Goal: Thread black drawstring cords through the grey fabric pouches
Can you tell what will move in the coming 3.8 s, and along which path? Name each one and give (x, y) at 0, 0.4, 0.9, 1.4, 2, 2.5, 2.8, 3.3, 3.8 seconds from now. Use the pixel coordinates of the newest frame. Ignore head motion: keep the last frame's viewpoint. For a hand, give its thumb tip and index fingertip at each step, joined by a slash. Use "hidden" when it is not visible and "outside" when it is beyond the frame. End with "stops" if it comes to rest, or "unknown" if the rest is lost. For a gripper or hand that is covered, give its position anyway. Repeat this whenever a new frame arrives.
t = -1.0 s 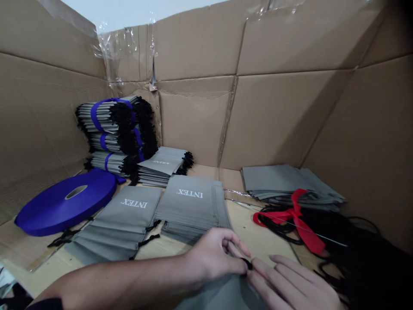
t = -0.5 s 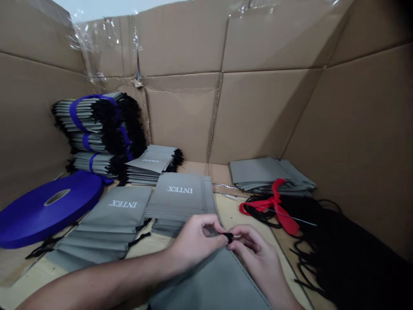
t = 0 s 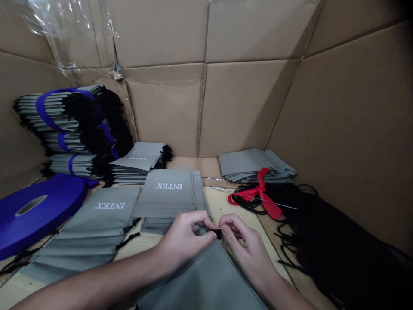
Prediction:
grey pouch with knotted black drawstring: (201, 280) (200, 276) (204, 273) (200, 273) (205, 289) (200, 292) (198, 289) (189, 289) (185, 291)
left hand: (213, 234)/(214, 233) (217, 238)/(215, 234) (215, 236)/(213, 229) (209, 231)/(219, 231) (213, 236)/(217, 236) (211, 241)/(210, 250) (207, 233)/(209, 237) (208, 236)/(206, 238) (214, 242)/(211, 241)
right hand: (220, 226)/(219, 233) (220, 224)/(226, 245) (219, 221)/(222, 237) (222, 214)/(232, 233) (224, 214)/(222, 235) (219, 225)/(237, 244) (218, 221)/(224, 243) (212, 227)/(221, 244) (218, 230)/(230, 245)

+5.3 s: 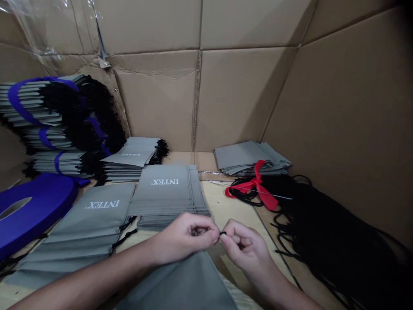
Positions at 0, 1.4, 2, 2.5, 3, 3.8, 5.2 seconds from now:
grey pouch with knotted black drawstring: (182, 284) (186, 274) (176, 273) (167, 280) (177, 277) (75, 196) (87, 207)
left hand: (220, 234)/(212, 246) (217, 227)/(209, 239) (222, 230)/(209, 245) (223, 247)/(207, 258) (220, 241)/(218, 252) (25, 189)/outside unknown
right hand: (215, 232)/(231, 246) (217, 217)/(228, 237) (226, 212)/(238, 238) (209, 251)/(207, 259) (222, 232)/(229, 251) (215, 213)/(210, 218) (250, 194)/(247, 192)

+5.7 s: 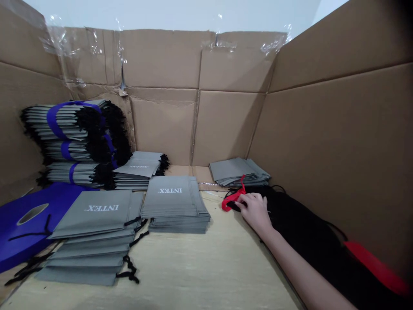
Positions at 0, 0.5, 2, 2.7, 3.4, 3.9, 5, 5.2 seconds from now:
long metal threading needle: (263, 210) (230, 169) (212, 196) (191, 209) (192, 218) (225, 224) (263, 223) (263, 224)
black drawstring cord: hidden (241, 190) (194, 229) (184, 226) (184, 227) (183, 254) (213, 251) (213, 252)
right hand: (238, 202)/(238, 205) (249, 179)/(245, 181) (226, 199)/(222, 204) (212, 213)/(201, 211) (217, 218)/(201, 216) (186, 224)/(180, 214) (216, 214)/(212, 216) (216, 214)/(211, 215)

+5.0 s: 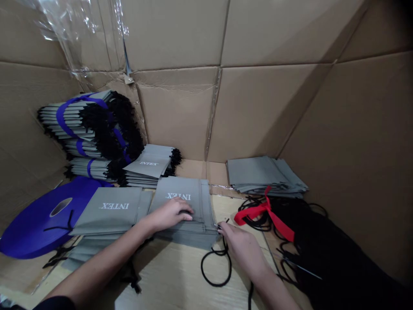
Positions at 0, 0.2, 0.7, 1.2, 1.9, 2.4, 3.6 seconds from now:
grey INTEX pouch: (181, 199) (180, 198) (180, 199) (190, 202) (191, 200) (193, 200) (190, 207)
long metal threading needle: (284, 259) (284, 259) (289, 269) (283, 255) (274, 253) (282, 244) (285, 257)
black drawstring cord: (216, 274) (216, 274) (217, 277) (218, 272) (214, 266) (216, 266) (212, 269)
left hand: (193, 218)/(195, 214) (191, 215)/(196, 215) (196, 218)/(200, 221) (194, 221)/(202, 221) (189, 221)/(199, 217) (189, 221)/(199, 220) (194, 217)/(203, 219)
right hand: (225, 231)/(220, 233) (226, 231)/(220, 231) (227, 232)/(219, 228) (215, 227)/(211, 221) (213, 225)/(207, 221) (221, 224)/(208, 218) (217, 231)/(212, 222)

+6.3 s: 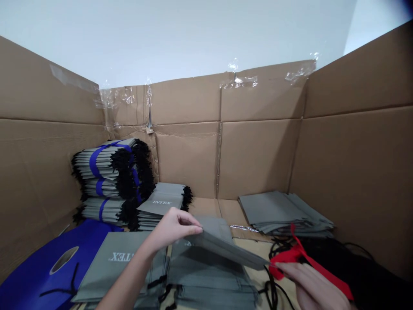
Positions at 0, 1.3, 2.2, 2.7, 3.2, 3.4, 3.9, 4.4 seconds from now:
grey INTEX pouch: (223, 244) (228, 251) (228, 255) (237, 266) (237, 259) (236, 258) (231, 260) (232, 262)
long metal threading needle: (248, 257) (253, 267) (246, 263) (253, 266) (252, 262) (249, 260) (244, 261) (245, 262)
black drawstring cord: (271, 288) outside outside outside outside stops
left hand: (203, 231)/(202, 231) (206, 238)/(201, 241) (199, 245)/(196, 250) (212, 239)/(204, 251) (207, 239)/(202, 237) (205, 234)/(202, 236) (200, 235)/(197, 235) (191, 231)/(195, 230)
right hand: (299, 278)/(282, 272) (269, 263)/(277, 278) (262, 272)/(263, 277) (270, 269)/(276, 278) (269, 266)/(271, 273) (266, 267)/(269, 273) (262, 271)/(264, 273) (264, 272)/(266, 277)

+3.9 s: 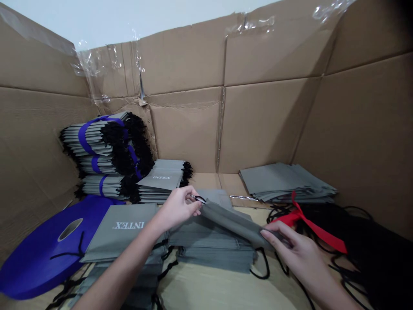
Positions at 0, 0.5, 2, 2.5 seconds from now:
grey INTEX pouch: (232, 224) (233, 225) (241, 224) (229, 224)
left hand: (201, 203)/(198, 203) (191, 200)/(196, 199) (189, 178)/(197, 189) (204, 195)/(194, 187)
right hand: (263, 232)/(264, 234) (266, 233)/(266, 237) (271, 229)/(275, 236) (256, 232)/(258, 237)

